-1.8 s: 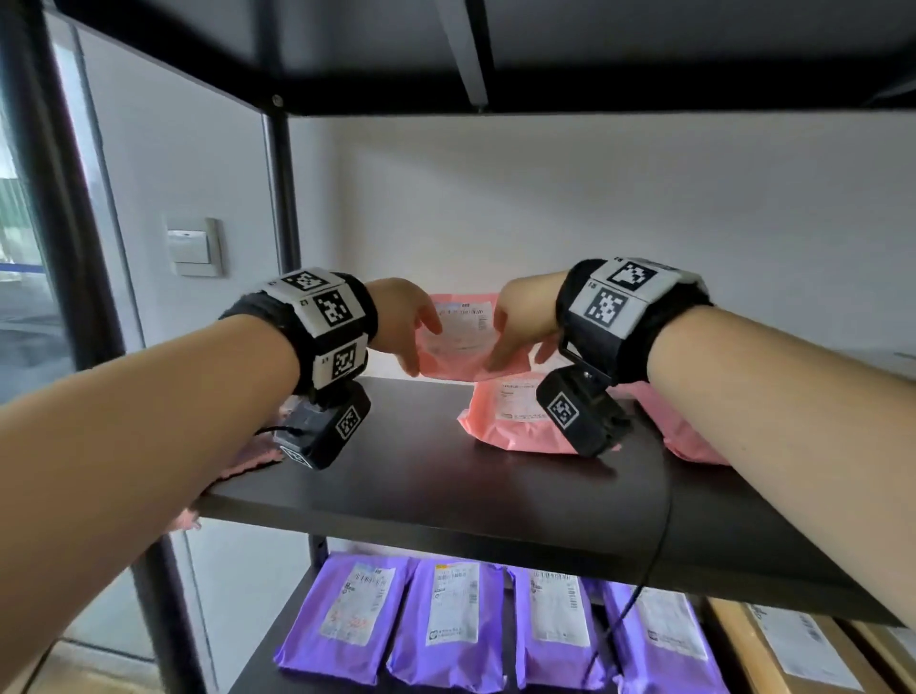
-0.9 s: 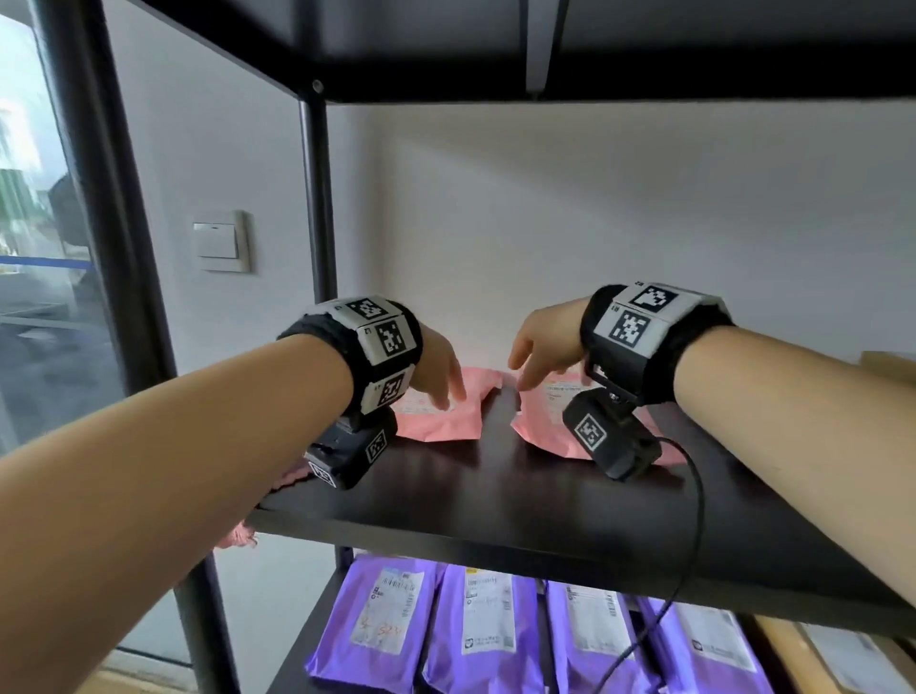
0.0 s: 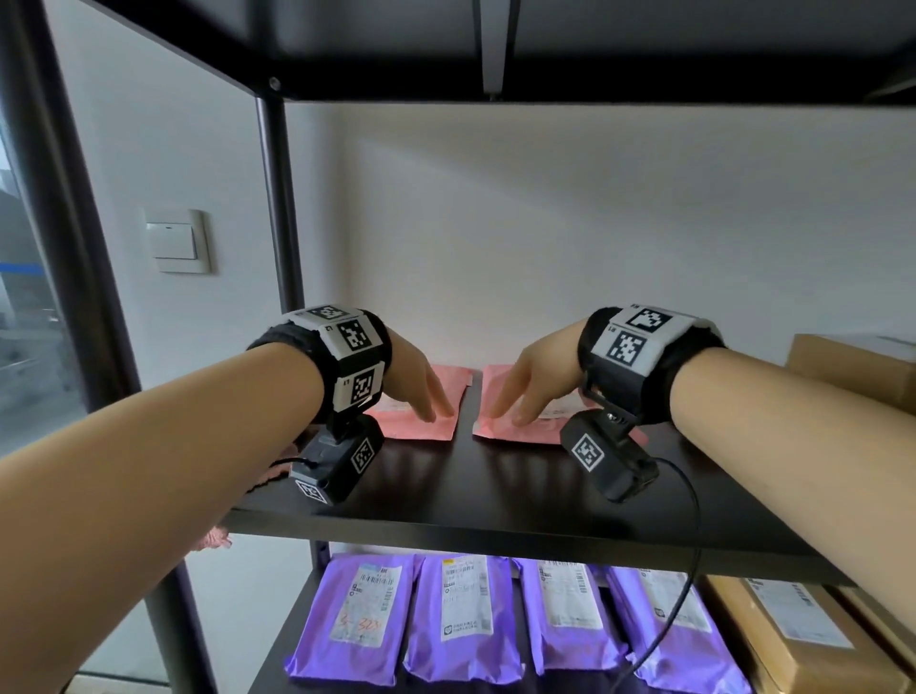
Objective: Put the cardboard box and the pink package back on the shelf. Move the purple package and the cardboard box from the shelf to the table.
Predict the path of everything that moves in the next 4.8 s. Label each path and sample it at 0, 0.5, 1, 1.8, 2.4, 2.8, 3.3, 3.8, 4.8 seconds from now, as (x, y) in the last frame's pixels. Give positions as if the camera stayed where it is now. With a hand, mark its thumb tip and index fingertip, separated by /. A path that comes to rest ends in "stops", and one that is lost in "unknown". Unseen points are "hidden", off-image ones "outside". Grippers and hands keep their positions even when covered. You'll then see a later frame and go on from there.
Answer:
flat pink package: (422, 403) (419, 403) (372, 385) stops
padded pink package: (537, 406) (546, 409) (589, 407) (554, 408) stops
small cube-shaped cardboard box: (856, 369) (856, 369) (856, 369) (858, 391) (887, 392) (905, 393) (905, 393) (905, 393) hidden
left hand: (431, 419)/(453, 413) (455, 401)/(470, 389) (611, 434)/(592, 420) (907, 391)/(885, 372) outside outside outside outside (389, 669)/(380, 617)
right hand: (516, 422)/(490, 411) (534, 419)/(514, 407) (709, 458)/(712, 426) outside/(906, 370) outside outside outside outside (452, 679)/(453, 628)

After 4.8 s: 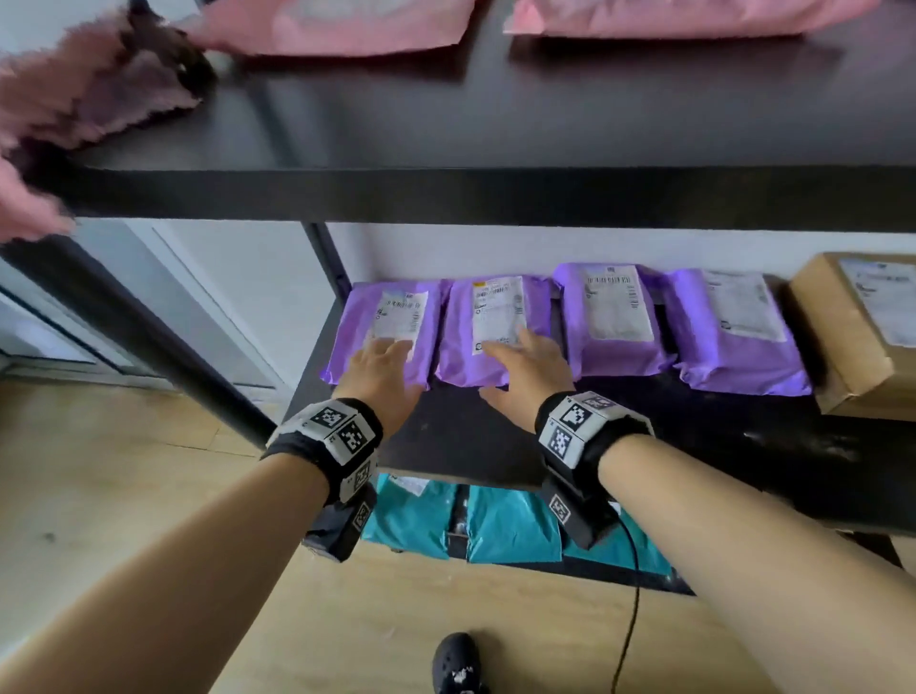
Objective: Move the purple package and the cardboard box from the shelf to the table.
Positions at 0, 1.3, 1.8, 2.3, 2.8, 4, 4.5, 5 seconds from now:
flat purple package: (386, 329) (460, 383) (884, 574) outside outside outside outside outside
purple package with yellow-marked label: (494, 326) (572, 363) (915, 517) outside outside outside outside outside
left hand: (418, 380)/(404, 337) (467, 439)/(458, 393) (839, 626)/(807, 536) outside outside outside outside outside
right hand: (483, 387)/(484, 345) (557, 451)/(558, 404) outside outside outside outside outside outside

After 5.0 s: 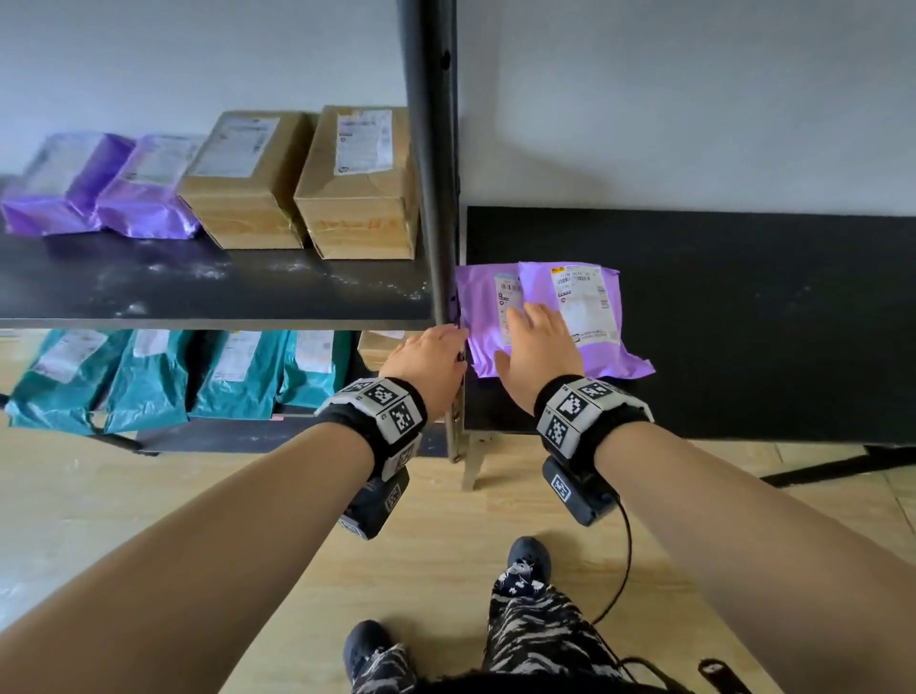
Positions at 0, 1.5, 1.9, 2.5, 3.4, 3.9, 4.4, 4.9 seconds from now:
small purple package: (62, 182) (68, 172) (76, 170) (13, 192) (180, 331) (396, 383) (518, 290) (512, 296)
small purple package: (153, 185) (155, 175) (151, 178) (104, 184) (320, 344) (549, 421) (623, 304) (605, 300)
left hand: (461, 355)/(468, 323) (75, 202)/(45, 163) (81, 203)/(59, 172) (23, 235)/(3, 194) (188, 399)/(172, 342) (398, 459)/(396, 393) (563, 332)/(527, 286) (548, 340)/(527, 298)
right hand: (499, 347)/(512, 309) (100, 199)/(142, 171) (104, 204)/(133, 169) (53, 222)/(69, 179) (253, 404)/(281, 342) (475, 472)/(517, 418) (592, 335)/(615, 298) (572, 332)/(593, 291)

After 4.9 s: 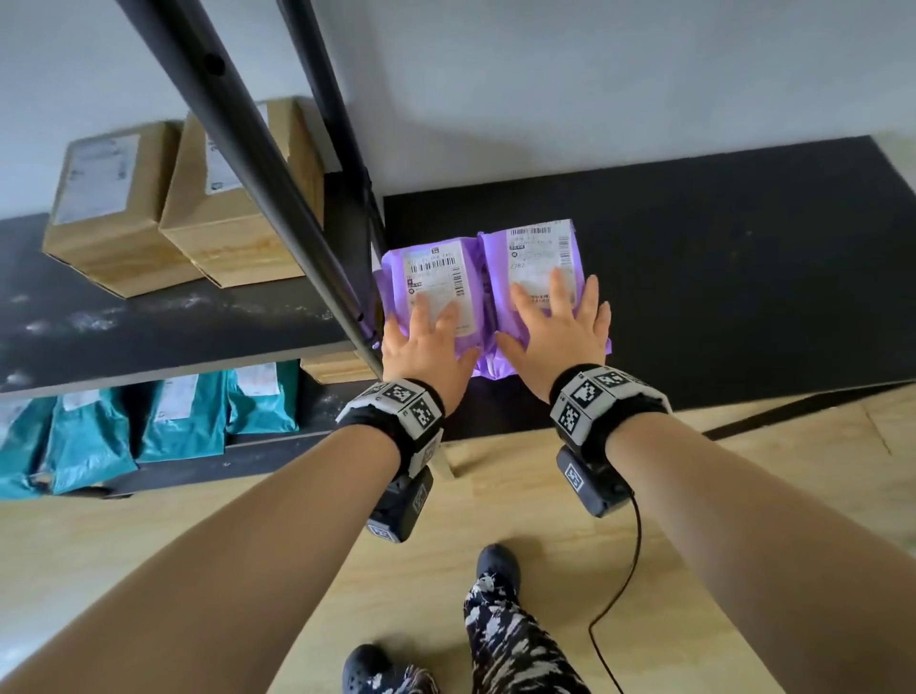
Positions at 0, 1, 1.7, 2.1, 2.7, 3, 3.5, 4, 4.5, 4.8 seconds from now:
narrow cardboard box with label: (117, 208) (117, 208) (135, 203) (115, 205) (56, 343) (255, 393) (660, 323) (652, 277) (629, 277) (654, 278)
left hand: (475, 344)/(449, 300) (20, 421)/(11, 358) (93, 278)/(66, 218) (83, 269)/(44, 213) outside (136, 601)/(76, 466) (604, 496)/(586, 366) (688, 363)/(655, 288) (646, 350)/(635, 306) (567, 369)/(562, 328)
right hand: (499, 332)/(518, 281) (105, 416)/(110, 340) (129, 256)/(119, 190) (100, 241)/(77, 184) (9, 489)/outside (155, 591)/(179, 487) (611, 504)/(690, 419) (699, 348)/(711, 287) (684, 345)/(685, 280) (620, 366)/(626, 296)

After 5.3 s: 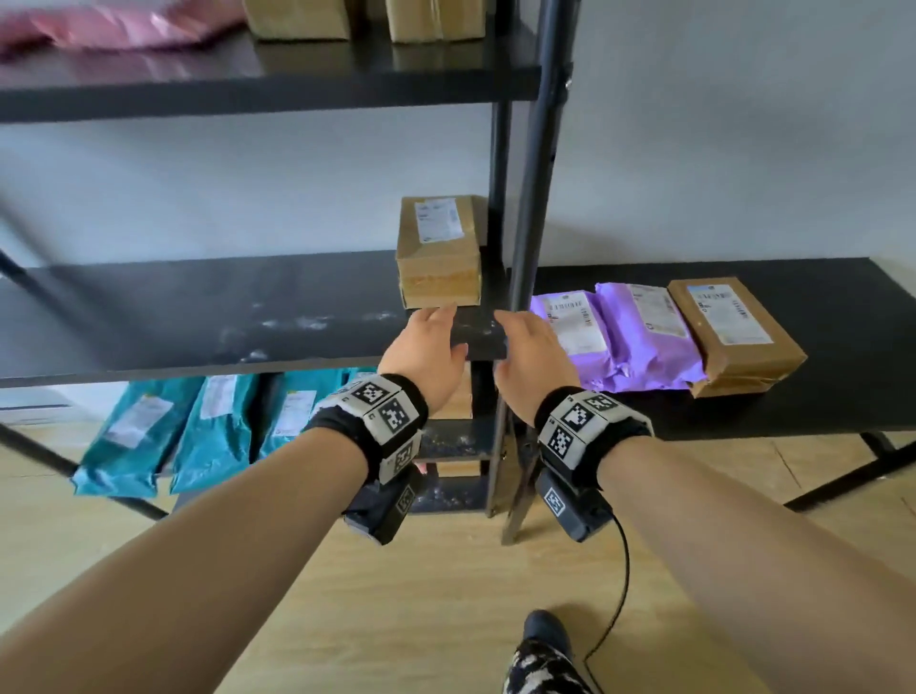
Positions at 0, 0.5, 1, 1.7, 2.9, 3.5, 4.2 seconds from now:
cardboard box with yellow-marked label: (438, 249) (438, 240) (439, 243) (404, 313) (797, 264) (819, 262) (754, 316)
left hand: (466, 338)/(454, 297) (408, 277)/(396, 240) (419, 275)/(409, 237) (382, 372)/(363, 313) (767, 324)/(748, 274) (752, 322)/(738, 268) (322, 329)/(297, 264)
right hand: (506, 355)/(497, 309) (451, 278)/(456, 235) (444, 273)/(455, 239) (418, 378)/(436, 321) (807, 327)/(816, 279) (780, 319)/(784, 273) (406, 321)/(365, 273)

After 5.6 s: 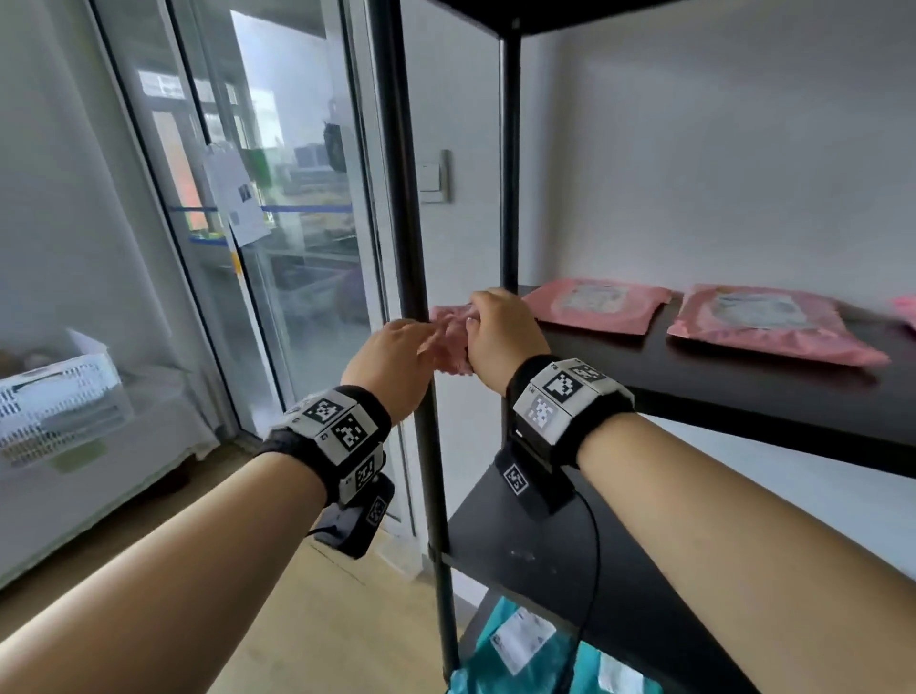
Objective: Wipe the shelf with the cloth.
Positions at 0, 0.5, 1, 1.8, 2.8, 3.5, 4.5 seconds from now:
pink cloth: (451, 339) (380, 344) (414, 466) (512, 519) (490, 525) (494, 496) (521, 467)
left hand: (429, 341)/(440, 328) (407, 357)/(419, 343) (446, 466)/(456, 443) (450, 575)/(464, 545) (417, 572)/(439, 540) (453, 556)/(467, 530) (463, 552)/(470, 524)
right hand: (472, 318)/(470, 311) (439, 346)/(448, 335) (495, 498)/(485, 476) (493, 548)/(496, 521) (488, 552)/(481, 526) (490, 521)/(488, 504) (514, 510)/(511, 503)

